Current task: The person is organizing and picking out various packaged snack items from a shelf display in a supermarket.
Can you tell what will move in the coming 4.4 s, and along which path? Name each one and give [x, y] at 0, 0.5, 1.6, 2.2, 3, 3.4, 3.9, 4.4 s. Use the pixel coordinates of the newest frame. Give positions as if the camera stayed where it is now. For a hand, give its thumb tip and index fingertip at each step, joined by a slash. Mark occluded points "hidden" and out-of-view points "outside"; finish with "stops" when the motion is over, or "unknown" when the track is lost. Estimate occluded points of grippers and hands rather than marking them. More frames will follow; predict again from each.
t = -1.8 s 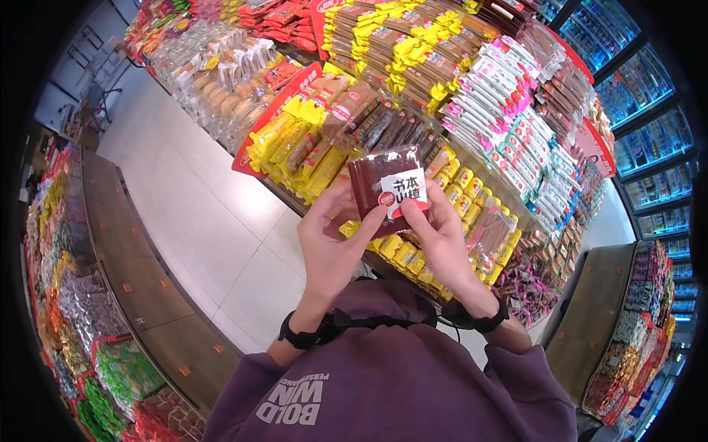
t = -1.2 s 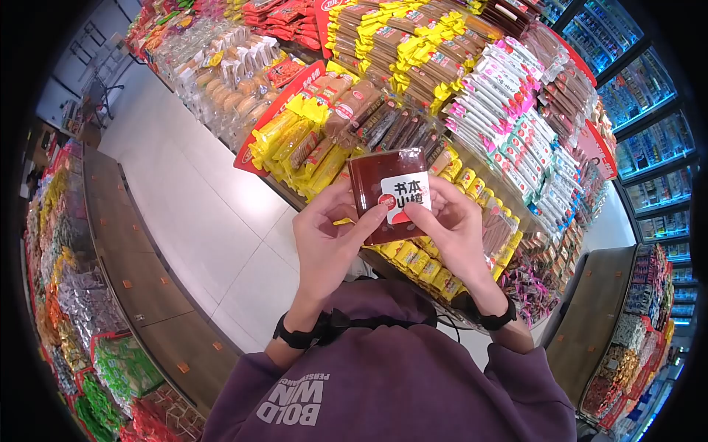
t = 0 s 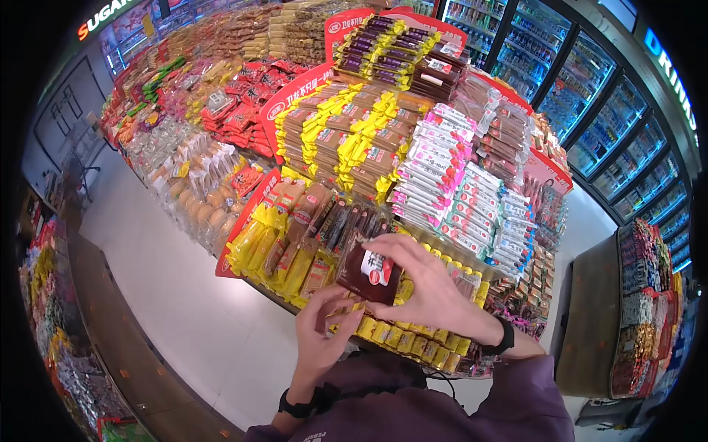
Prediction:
dark red hawthorn packet with white label: [371, 271] [446, 56] hidden [454, 85] hidden hidden hidden hidden
clear and pink packet of hawthorn strips: [465, 285] [465, 285] [465, 285] [452, 306] [378, 400] [418, 407] [503, 370] [558, 368]
left hand: [356, 314]/[345, 292] [319, 301]/[318, 293] [312, 321]/[318, 319] [318, 352]/[322, 351] [383, 418]/[375, 404] [413, 420]/[409, 407] [504, 381]/[500, 369] [552, 373]/[561, 362]
right hand: [378, 302]/[373, 243] [444, 73]/[445, 49] [461, 253]/[450, 245] [456, 313]/[445, 296] [388, 419]/[386, 396] [424, 424]/[419, 407] [509, 377]/[506, 361] [558, 365]/[564, 362]

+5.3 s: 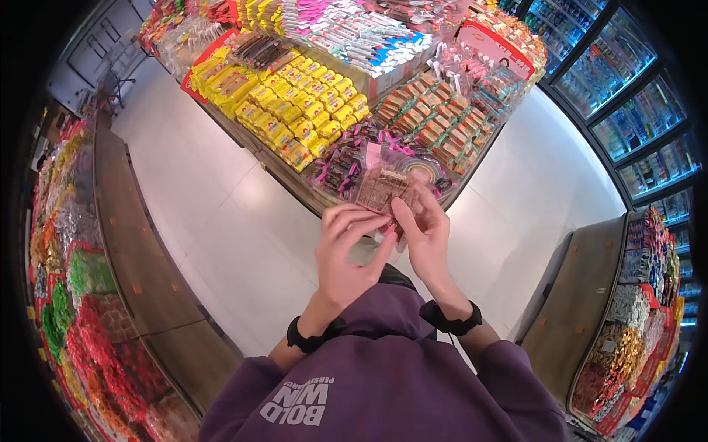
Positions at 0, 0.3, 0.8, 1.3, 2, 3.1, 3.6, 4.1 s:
clear and pink packet of hawthorn strips: [393, 188] [401, 189] [463, 161] [500, 131] [485, 135] [478, 88] [477, 49] [456, 50]
left hand: [383, 229]/[379, 211] [386, 218]/[377, 196] [458, 182]/[448, 159] [501, 154]/[489, 140] [495, 148]/[480, 136] [476, 93]/[471, 83] [497, 86]/[478, 77] [494, 85]/[472, 80]
right hand: [393, 206]/[401, 177] [405, 197]/[412, 175] [471, 172]/[472, 149] [512, 149]/[524, 120] [497, 135]/[491, 118] [494, 84]/[485, 60] [491, 51]/[488, 43] [471, 49]/[462, 39]

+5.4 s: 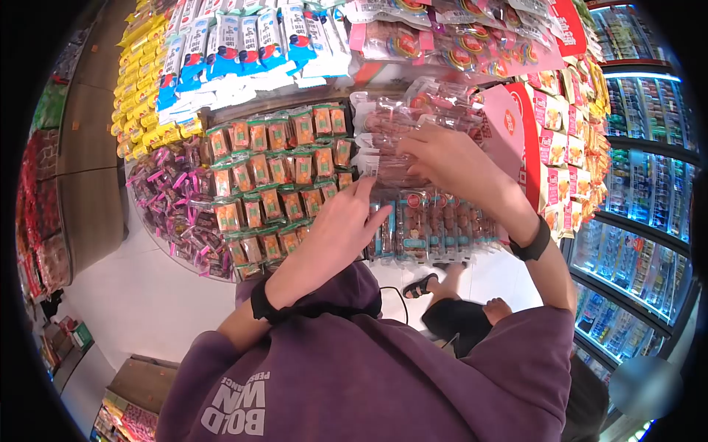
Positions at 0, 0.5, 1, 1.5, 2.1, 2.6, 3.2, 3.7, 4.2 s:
left hand: [389, 210]/[372, 181] [390, 213]/[374, 184] [288, 242]/[296, 224] [121, 205]/[116, 193] [140, 206]/[132, 192] stops
right hand: [412, 166]/[405, 153] [412, 175]/[408, 163] [347, 275]/[335, 256] [219, 298]/[210, 283] [166, 244]/[161, 220] [254, 260]/[266, 247] [424, 256]/[443, 244] [416, 252]/[437, 241] [397, 257]/[428, 246]

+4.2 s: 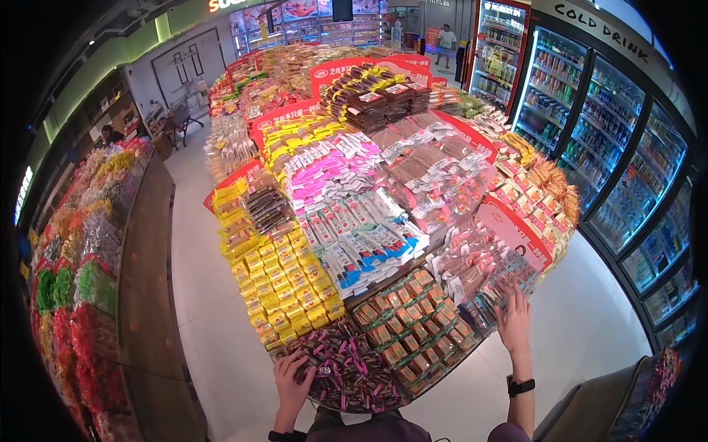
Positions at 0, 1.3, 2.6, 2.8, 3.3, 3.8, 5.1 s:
red jujube snack packet: hidden [247, 163] [247, 163] [247, 163] [247, 160] [248, 152] [210, 153]
left hand: [314, 370]/[307, 360] [244, 433]/[244, 437] [212, 214]/[214, 207] [210, 212]/[214, 207] [184, 200]/[187, 197] [195, 174]/[198, 172] [203, 155]/[209, 150]
right hand: [497, 308]/[506, 288] [262, 302]/[263, 282] [203, 220]/[211, 202] [205, 212]/[215, 199] [242, 165]/[254, 155] [243, 157]/[254, 149] [205, 152]/[213, 145]

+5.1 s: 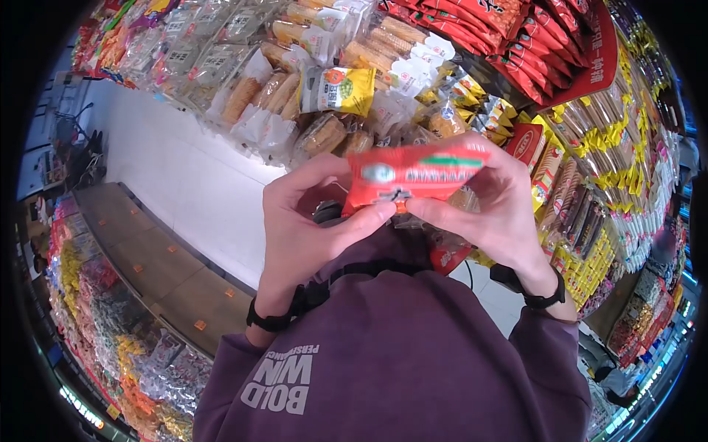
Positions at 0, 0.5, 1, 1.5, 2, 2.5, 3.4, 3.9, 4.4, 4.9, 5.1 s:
red jujube snack packet: [412, 180] [391, 168] [439, 180] [402, 227] [415, 163] [449, 143] outside stops
clear glutinous rice cake packet: outside outside outside outside outside outside outside outside outside outside [185, 18]
left hand: [382, 209]/[371, 163] [401, 214]/[363, 140] [435, 211]/[413, 145] [407, 230]/[395, 179] [410, 197]/[393, 144] [430, 188]/[431, 167] [398, 182]/[400, 108] [379, 196]/[391, 143] [309, 167]/[327, 140] [158, 73]/[182, 44] [154, 58]/[183, 28]
right hand: [417, 207]/[416, 149] [421, 182]/[410, 145] [465, 195]/[476, 151] [443, 217]/[447, 194] [440, 204]/[459, 148] [442, 204]/[484, 128] outside outside outside outside [169, 49]/[196, 9]

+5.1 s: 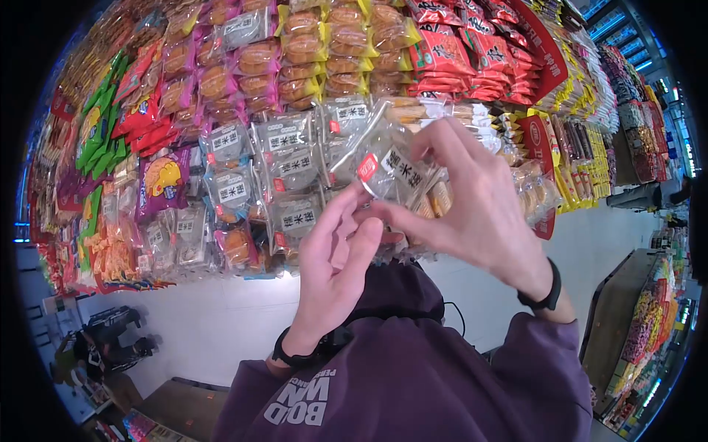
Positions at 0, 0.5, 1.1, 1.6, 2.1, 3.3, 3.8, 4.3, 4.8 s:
clear glutinous rice cake packet: [387, 166] [360, 202] [387, 223] [413, 192] [446, 186] [431, 171] [448, 160] [442, 159] [439, 155]
left hand: [374, 221]/[368, 179] [342, 209]/[345, 186] [367, 226]/[377, 206] [406, 211]/[386, 166] [444, 218]/[435, 176] [449, 197]/[415, 163] [458, 184]/[436, 159] [448, 175]/[412, 150] [446, 178]/[415, 140]
right hand: [395, 204]/[424, 155] [377, 212]/[394, 172] [411, 219]/[408, 201] [432, 194]/[432, 159] [445, 190]/[434, 160] [443, 203]/[445, 144] [451, 200]/[455, 137] [451, 199]/[457, 134] [447, 194]/[454, 134]

